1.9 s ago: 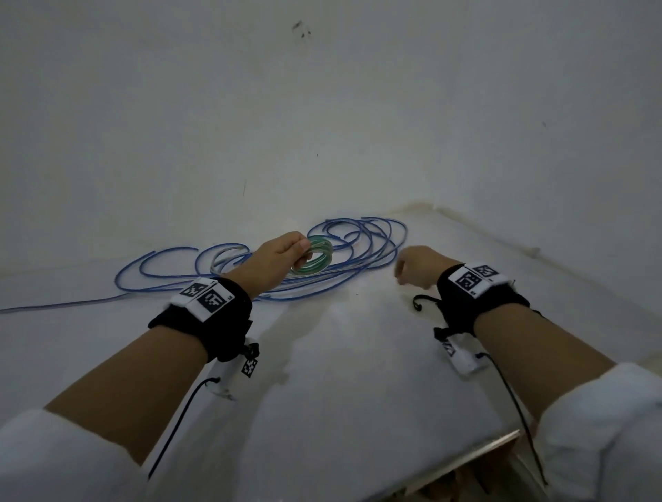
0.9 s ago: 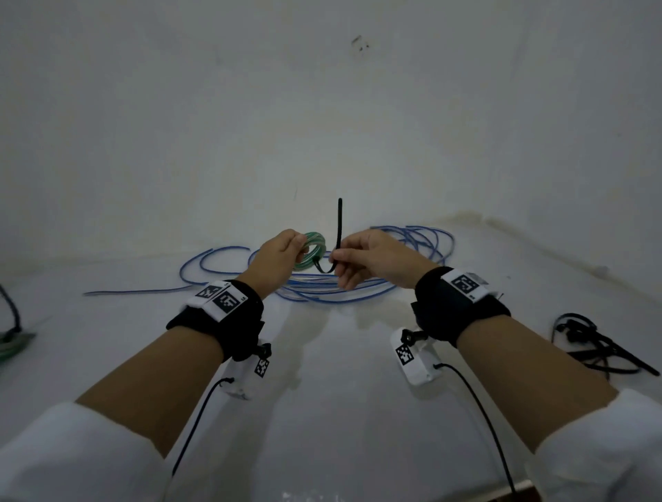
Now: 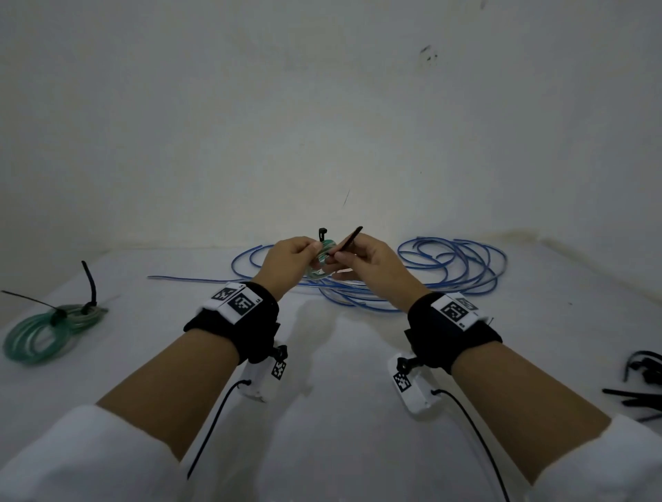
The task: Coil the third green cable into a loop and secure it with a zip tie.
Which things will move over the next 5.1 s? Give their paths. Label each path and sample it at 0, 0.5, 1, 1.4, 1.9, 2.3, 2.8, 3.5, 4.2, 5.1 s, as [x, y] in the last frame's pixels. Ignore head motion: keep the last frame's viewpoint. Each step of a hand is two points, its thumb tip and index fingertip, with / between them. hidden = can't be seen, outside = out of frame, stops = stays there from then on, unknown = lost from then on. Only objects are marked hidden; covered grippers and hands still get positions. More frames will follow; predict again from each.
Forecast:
coiled green cable: [324, 258] [325, 254] [326, 254] [330, 256] [335, 260] [337, 260] [342, 260] [344, 272] [340, 295] [339, 299]
black zip tie: [343, 245] [341, 236] [331, 250] [333, 252] [338, 256] [341, 255] [345, 255] [350, 268] stops
left hand: [317, 242]/[326, 255] [317, 238]/[325, 249] [316, 242]/[321, 249] [321, 246]/[323, 254] [327, 250]/[330, 259] [329, 249]/[335, 255] [335, 249]/[341, 248] [339, 265]/[341, 270] [341, 273]/[344, 279] [342, 273]/[338, 281]
right hand: [338, 255]/[333, 254] [343, 227]/[336, 243] [338, 247]/[339, 252] [339, 248]/[339, 249] [344, 247]/[337, 242] [346, 247]/[339, 242] [351, 245]/[342, 241] [351, 247]/[354, 246] [360, 242]/[363, 243] [351, 242]/[354, 243]

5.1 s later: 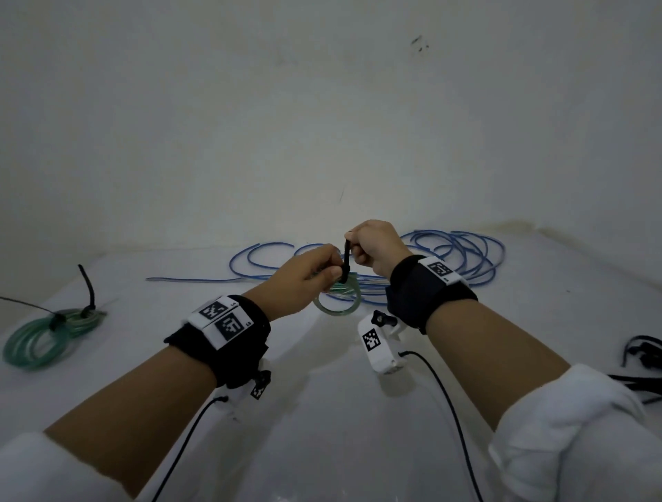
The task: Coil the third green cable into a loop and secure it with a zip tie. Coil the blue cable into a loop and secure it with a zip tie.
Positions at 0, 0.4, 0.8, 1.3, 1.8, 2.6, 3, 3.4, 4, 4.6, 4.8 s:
coiled green cable: [337, 294] [266, 271] [178, 278] [27, 346] [3, 372] stops
black zip tie: [346, 261] [268, 248] [173, 250] [25, 304] [21, 344] [3, 350] stops
blue cable: [443, 252] [443, 252] [443, 252] [443, 252] [443, 252] [443, 252] [443, 252] [359, 278] [360, 231] [333, 209] [323, 222]
left hand: [339, 268]/[335, 276] [258, 245]/[261, 251] [154, 269]/[168, 239] outside/[7, 328] outside [212, 244]/[214, 245] [310, 278]/[310, 261] [319, 283]/[320, 263] [310, 255]/[309, 257] [294, 223]/[309, 215] [304, 225]/[317, 207]
right hand: [348, 237]/[350, 238] [278, 248]/[277, 258] [159, 271]/[192, 259] [34, 331]/[34, 335] [39, 356]/[27, 359] [285, 273]/[286, 274] [366, 289]/[358, 268] [363, 282]/[363, 279] [384, 226]/[382, 229] [372, 238]/[363, 244] [357, 257]/[347, 249]

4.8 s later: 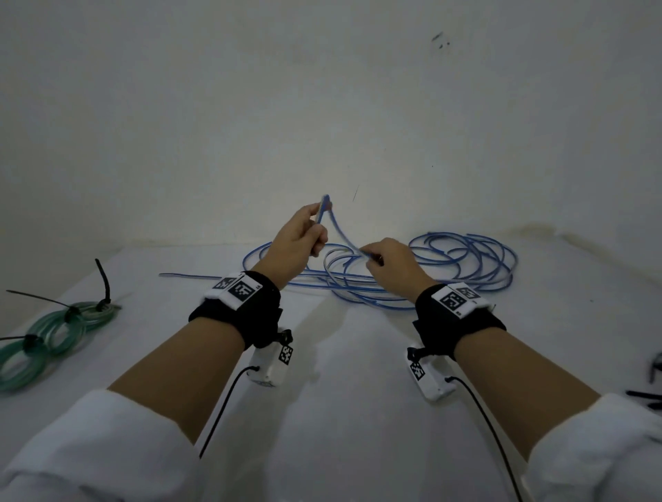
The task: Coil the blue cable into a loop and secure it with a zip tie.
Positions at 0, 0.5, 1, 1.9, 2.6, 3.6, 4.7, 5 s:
blue cable: [336, 223] [328, 236] [339, 259] [289, 222] [317, 238] [337, 262] [316, 228] [301, 222]
left hand: [316, 226]/[330, 208] [326, 244]/[326, 254] [331, 246]/[335, 268] [264, 203]/[289, 201] [320, 238]/[317, 238] [327, 254]/[327, 268] [301, 212]/[314, 223] [298, 207]/[309, 205]
right hand: [369, 259]/[359, 250] [350, 261]/[342, 256] [347, 246]/[345, 247] [363, 267]/[355, 265] [358, 255]/[356, 257] [352, 251]/[350, 257] [382, 261]/[372, 259] [364, 265]/[363, 260]

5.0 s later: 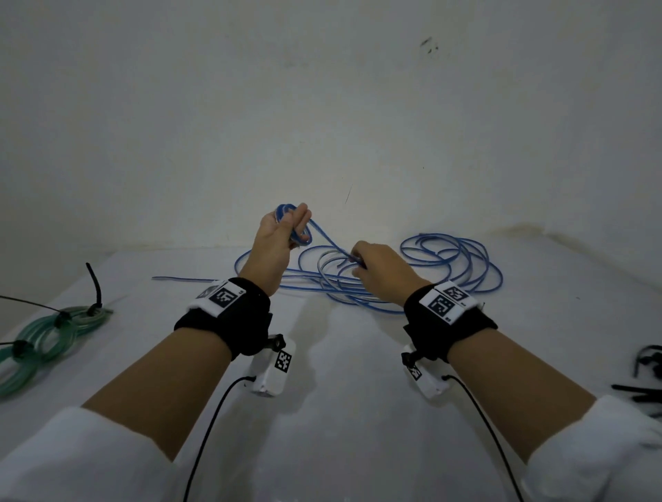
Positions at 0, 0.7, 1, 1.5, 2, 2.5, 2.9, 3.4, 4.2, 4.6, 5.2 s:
blue cable: [294, 224] [317, 257] [324, 255] [333, 268] [313, 233] [304, 219] [314, 244] [324, 253] [323, 248] [300, 222] [310, 233]
left hand: [291, 209]/[302, 207] [316, 256]/[313, 265] [326, 255]/[326, 262] [327, 253]/[327, 268] [297, 216]/[313, 228] [291, 204]/[310, 204] [320, 245]/[314, 250] [325, 246]/[324, 258] [318, 236]/[325, 244] [290, 213]/[296, 219] [290, 214]/[303, 222]
right hand: [357, 266]/[356, 261] [348, 260]/[347, 256] [349, 253]/[344, 255] [345, 246]/[341, 248] [374, 247]/[370, 240] [367, 261]/[352, 254] [348, 254]/[343, 248] [339, 248]/[338, 249] [354, 244]/[351, 233] [353, 268]/[338, 260] [354, 266]/[347, 255]

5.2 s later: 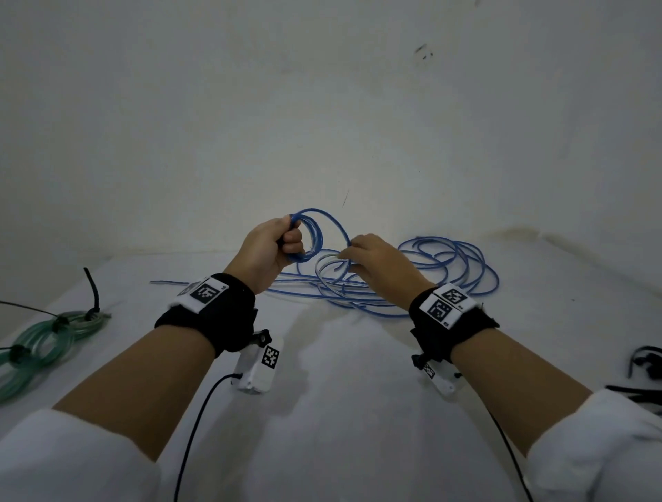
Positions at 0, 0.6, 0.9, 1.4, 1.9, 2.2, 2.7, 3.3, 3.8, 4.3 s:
blue cable: [307, 237] [316, 236] [326, 237] [339, 254] [390, 275] [460, 281] [557, 311] [553, 310] [478, 284] [382, 253]
black zip tie: hidden hidden hidden hidden hidden hidden outside outside [529, 257] [408, 219]
left hand: [287, 218]/[300, 226] [309, 229]/[320, 229] [324, 237]/[328, 233] [337, 251]/[339, 256] [387, 251]/[389, 259] [453, 254]/[460, 271] [553, 281]/[550, 303] [549, 280]/[546, 301] [469, 256]/[468, 277] [370, 230]/[374, 248]
right hand: [351, 269]/[343, 259] [320, 260]/[331, 259] [321, 261]/[336, 260] [346, 251]/[337, 230] [399, 256]/[399, 253] [472, 261]/[473, 257] outside outside [542, 296]/[533, 291] [411, 245]/[414, 235]

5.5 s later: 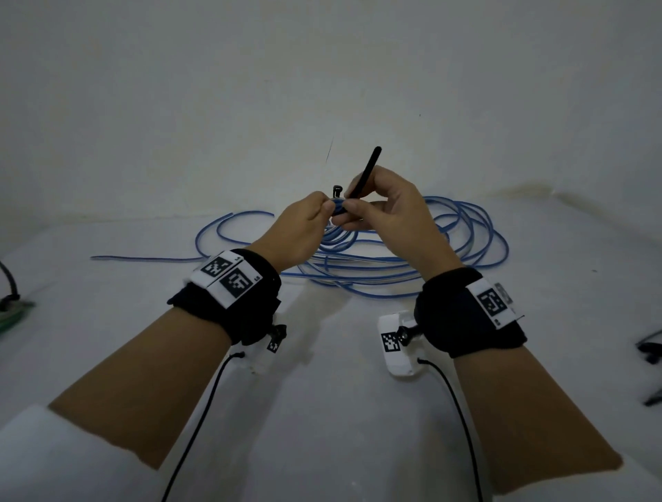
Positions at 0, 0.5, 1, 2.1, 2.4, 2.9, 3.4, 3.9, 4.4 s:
blue cable: [337, 228] [341, 214] [342, 214] [350, 225] [348, 238] [352, 258] [365, 276] [343, 287] [186, 251]
black zip tie: [359, 184] [357, 195] [353, 201] [359, 213] [365, 216] [368, 220] [385, 229] [365, 235] [155, 197]
left hand: [331, 199]/[332, 216] [335, 191]/[337, 200] [334, 191]/[338, 200] [343, 208]/[351, 207] [344, 219]/[358, 217] [352, 228]/[363, 221] [378, 239]/[381, 241] [353, 243]/[347, 247] [181, 225]/[177, 220]
right hand: [348, 201]/[349, 198] [360, 181]/[359, 192] [358, 190]/[353, 200] [359, 203]/[359, 198] [364, 195]/[370, 195] [367, 196]/[369, 196] [388, 200]/[391, 199] [363, 206]/[367, 205] [179, 224]/[181, 248]

